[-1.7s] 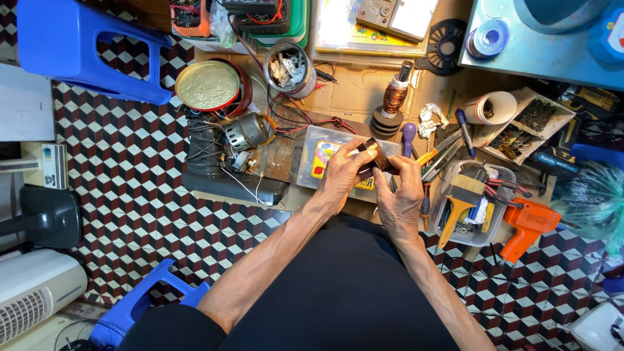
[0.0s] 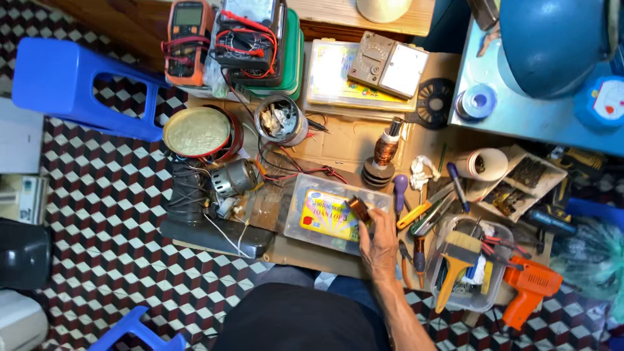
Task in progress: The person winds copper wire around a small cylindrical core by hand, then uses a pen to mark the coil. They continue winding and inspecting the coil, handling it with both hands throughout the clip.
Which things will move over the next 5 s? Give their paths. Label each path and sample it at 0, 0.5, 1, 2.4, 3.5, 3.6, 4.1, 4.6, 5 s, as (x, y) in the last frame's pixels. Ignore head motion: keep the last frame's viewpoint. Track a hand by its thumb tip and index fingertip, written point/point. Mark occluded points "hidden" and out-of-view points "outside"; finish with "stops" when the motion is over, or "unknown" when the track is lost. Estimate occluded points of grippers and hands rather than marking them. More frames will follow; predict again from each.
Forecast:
small copper wire coil on a black bobbin: (360, 210) (361, 208) (367, 204) (376, 206) (380, 204) stops
right hand: (362, 225)/(371, 213) (363, 225)/(373, 212) (370, 219)/(378, 205) (382, 224)/(388, 208) (389, 220)/(397, 204) stops

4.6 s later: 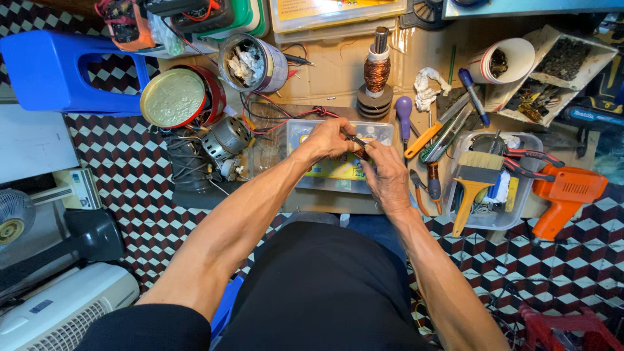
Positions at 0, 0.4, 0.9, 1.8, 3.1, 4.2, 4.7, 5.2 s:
right hand: (364, 164)/(367, 148) (365, 166)/(369, 148) (361, 164)/(366, 145) (359, 166)/(363, 148) (373, 160)/(381, 155) (364, 157)/(369, 152) (359, 152)/(369, 149) (358, 151)/(368, 149)

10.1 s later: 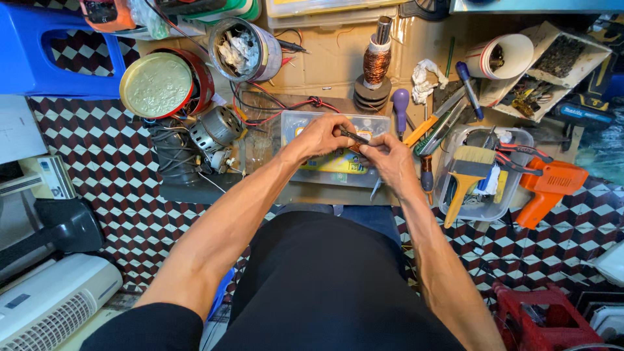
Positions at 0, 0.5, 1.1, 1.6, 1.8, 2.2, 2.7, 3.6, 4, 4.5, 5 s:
small copper wire coil on a black bobbin: (355, 141) (357, 142) (359, 139) (359, 139) (360, 140) (361, 140) (350, 145) (347, 143) (349, 149) (343, 144) (339, 144)
left hand: (351, 144)/(351, 133) (347, 148)/(350, 134) (348, 144)/(350, 129) (353, 147)/(347, 130) (354, 149)/(347, 130) (355, 149)/(348, 130) (339, 159)/(342, 120) (342, 151)/(339, 141) (344, 143)/(338, 147) (341, 132)/(338, 142) (326, 136)/(323, 124)
right hand: (362, 147)/(367, 146) (363, 151)/(371, 147) (362, 148)/(372, 144) (362, 147)/(371, 142) (364, 149)/(373, 145) (365, 151)/(374, 147) (360, 152)/(374, 146) (355, 154)/(354, 137) (350, 163)/(352, 137) (351, 156)/(350, 137) (347, 154)/(349, 130)

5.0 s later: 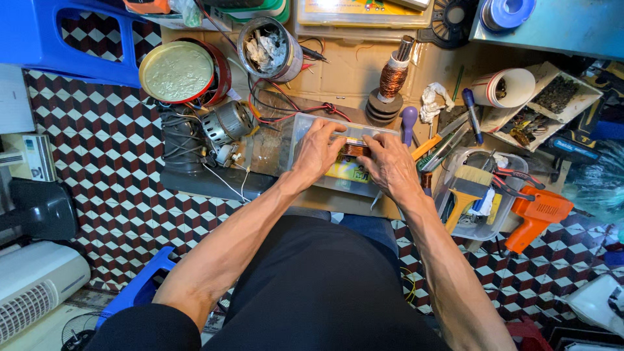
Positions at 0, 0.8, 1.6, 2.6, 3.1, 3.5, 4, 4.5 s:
left hand: (344, 140)/(342, 129) (354, 151)/(351, 143) (356, 148)/(351, 142) (360, 147)/(354, 141) (367, 150)/(356, 142) (361, 148)/(357, 140) stops
right hand: (363, 159)/(368, 137) (368, 152)/(372, 144) (365, 148)/(370, 145) (372, 149)/(373, 144) (372, 149)/(373, 144) (372, 148)/(373, 142) (365, 146)/(373, 143) (365, 146)/(374, 143)

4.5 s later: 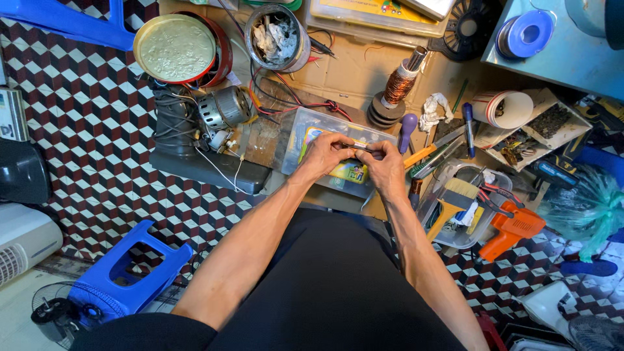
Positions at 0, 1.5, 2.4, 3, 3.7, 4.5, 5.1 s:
right hand: (360, 153)/(368, 151) (363, 156)/(371, 148) (370, 156)/(371, 149) stops

